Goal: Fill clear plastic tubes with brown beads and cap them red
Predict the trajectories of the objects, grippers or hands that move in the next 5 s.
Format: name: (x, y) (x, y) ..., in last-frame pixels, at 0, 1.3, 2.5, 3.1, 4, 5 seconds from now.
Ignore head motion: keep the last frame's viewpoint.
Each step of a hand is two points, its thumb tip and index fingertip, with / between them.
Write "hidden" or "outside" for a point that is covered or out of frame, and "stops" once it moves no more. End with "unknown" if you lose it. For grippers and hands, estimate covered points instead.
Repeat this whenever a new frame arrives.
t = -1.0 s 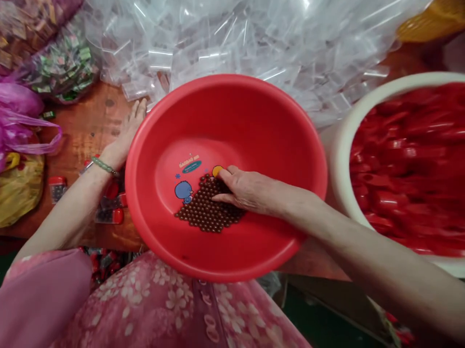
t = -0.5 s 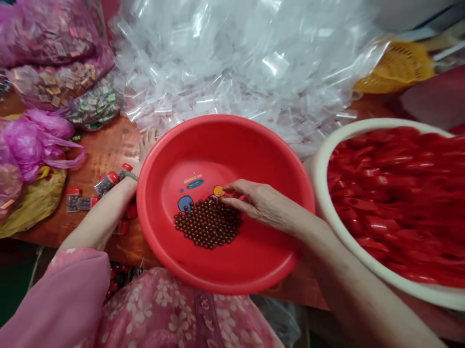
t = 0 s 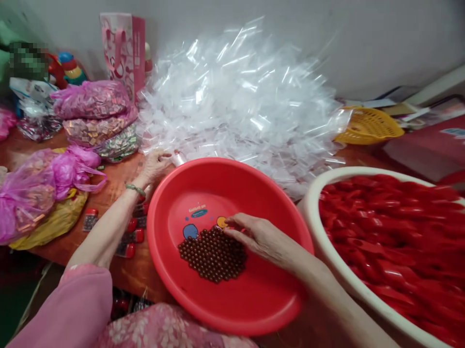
red plastic basin: (229, 245) (232, 224) (240, 228) (235, 235) stops
clear plastic tube: hidden hidden (190, 258) (227, 237) (231, 261) (231, 264)
right hand: (226, 228)/(223, 228) (237, 221)/(234, 229) (193, 272)/(178, 255) (227, 257)/(209, 228) (250, 267)/(258, 264) (239, 283)/(231, 259)

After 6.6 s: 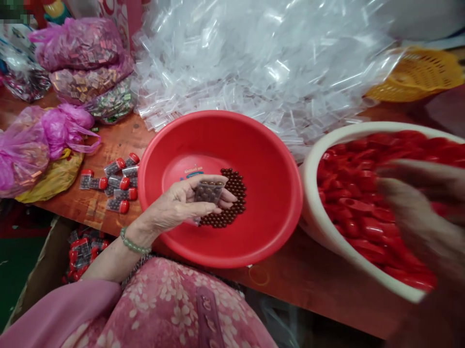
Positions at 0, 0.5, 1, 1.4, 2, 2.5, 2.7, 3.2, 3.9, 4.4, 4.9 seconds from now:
clear plastic tube: (209, 191) (201, 189) (199, 192) (205, 191) (209, 199) (193, 196) (193, 199) (195, 193) (202, 184) (211, 191) (210, 194)
red plastic cap: hidden hidden hidden hidden (220, 189) (215, 197) (208, 194) (212, 183) (246, 177) (258, 183) (248, 183)
left hand: (220, 209)/(228, 185) (196, 212)/(222, 181) (193, 209)/(219, 182) (218, 201)/(224, 189) (232, 204)/(231, 198) (220, 195)/(218, 207) (225, 205)/(220, 212) (220, 196)/(216, 200) (220, 193)/(222, 192) (230, 202)/(233, 200) (229, 206)/(229, 204)

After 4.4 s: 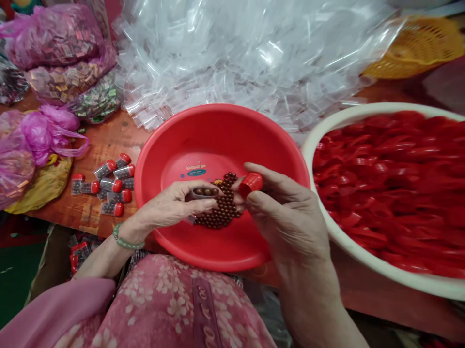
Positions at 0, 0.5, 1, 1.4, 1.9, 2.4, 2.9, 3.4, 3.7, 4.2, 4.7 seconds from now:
clear plastic tube: (204, 193) (203, 197) (193, 198) (192, 199) (186, 200) (189, 198) (186, 199) (186, 197) (193, 202) (183, 198) (182, 198)
red plastic cap: (251, 184) (241, 184) (231, 182) (222, 176) (202, 184) (215, 186) (204, 187) (206, 186) (215, 195) (207, 175) (192, 176)
left hand: (224, 206)/(227, 201) (222, 209)/(223, 206) (210, 201)/(207, 201) (212, 209)/(206, 200) (198, 220)/(201, 207) (202, 217)/(209, 207) (199, 215)/(205, 206) (198, 210)/(201, 204) (201, 213)/(203, 209) (183, 187)/(200, 203) (183, 179)/(196, 203)
right hand: (242, 191)/(251, 166) (233, 192)/(240, 168) (226, 189)/(234, 164) (217, 186)/(221, 161) (203, 189)/(193, 172) (212, 192)/(199, 177) (206, 193)/(190, 181) (209, 191)/(192, 176) (217, 201)/(203, 190) (203, 180)/(199, 163) (190, 179)/(189, 167)

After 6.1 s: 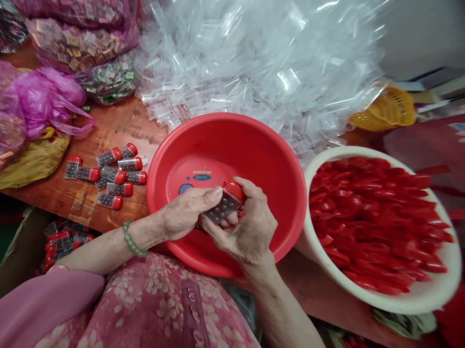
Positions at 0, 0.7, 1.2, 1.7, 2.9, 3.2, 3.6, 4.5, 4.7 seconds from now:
clear plastic tube: (222, 207) (227, 217) (231, 217) (233, 220) (243, 222) (228, 223) (230, 225) (214, 196) (202, 197)
red plastic cap: (234, 191) (242, 200) (242, 199) (243, 202) (253, 204) (236, 206) (232, 209) (224, 177) (210, 178)
left hand: (228, 187)/(231, 220) (242, 206)/(237, 224) (240, 210)/(235, 224) (243, 211)/(240, 224) (259, 205)/(249, 231) (240, 179)/(245, 232) (230, 190)/(231, 219) (199, 164)/(223, 181) (205, 180)/(223, 186)
right hand: (201, 208)/(228, 176) (240, 209)/(242, 190) (248, 200)/(253, 193) (245, 203)/(252, 197) (217, 224)/(252, 192) (214, 227)/(236, 198) (208, 227)/(230, 202) (200, 204)/(226, 163) (188, 206)/(209, 163)

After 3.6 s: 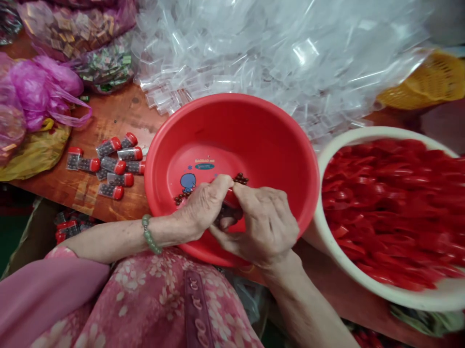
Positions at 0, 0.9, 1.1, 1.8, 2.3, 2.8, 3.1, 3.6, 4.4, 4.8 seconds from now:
red plastic basin: (232, 179) (232, 179) (232, 179) (232, 179) (232, 179) (232, 179) (232, 179) (232, 179) (232, 179) (240, 171)
clear plastic tube: (228, 213) (210, 182) (196, 183) (104, 151) (109, 145) stops
red plastic cap: (232, 197) (223, 163) (207, 164) (115, 141) (119, 141) stops
clear plastic tube: hidden hidden hidden hidden hidden hidden hidden (211, 154) (268, 152) (231, 185)
clear plastic tube: hidden hidden hidden hidden hidden hidden (164, 89) (193, 145) (205, 173) (170, 177)
left hand: (231, 177)/(231, 207) (194, 148)/(222, 167) (199, 165)/(221, 172) (116, 157)/(111, 145) (158, 138)/(166, 142) (181, 117)/(185, 117) (173, 92)/(173, 92) (221, 156)/(199, 161) (213, 180)/(220, 159) (179, 183)/(174, 163)
right hand: (207, 216)/(228, 188) (198, 192)/(224, 146) (186, 194)/(204, 146) (233, 175)/(238, 176) (210, 197)/(216, 190) (220, 198)/(220, 195) (239, 171)/(231, 174) (213, 172)/(215, 164) (269, 152)/(254, 141) (245, 170)/(240, 177)

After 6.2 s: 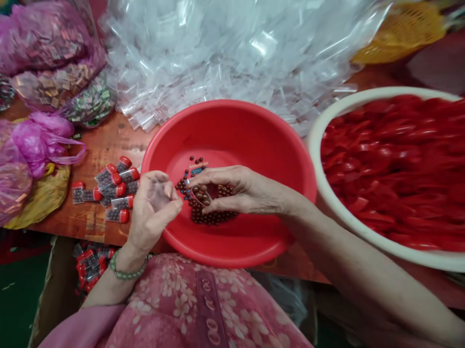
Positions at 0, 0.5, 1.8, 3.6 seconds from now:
clear plastic tube: (203, 196) (225, 199) (211, 194) (205, 188)
clear plastic tube: (161, 196) (194, 202) (188, 196) (187, 190)
left hand: (186, 200)/(173, 184) (231, 209)/(222, 201) (221, 199)/(205, 198) (219, 194)/(206, 190)
right hand: (203, 213)/(190, 196) (222, 220)/(206, 199) (215, 198)/(221, 195) (359, 188)/(351, 179)

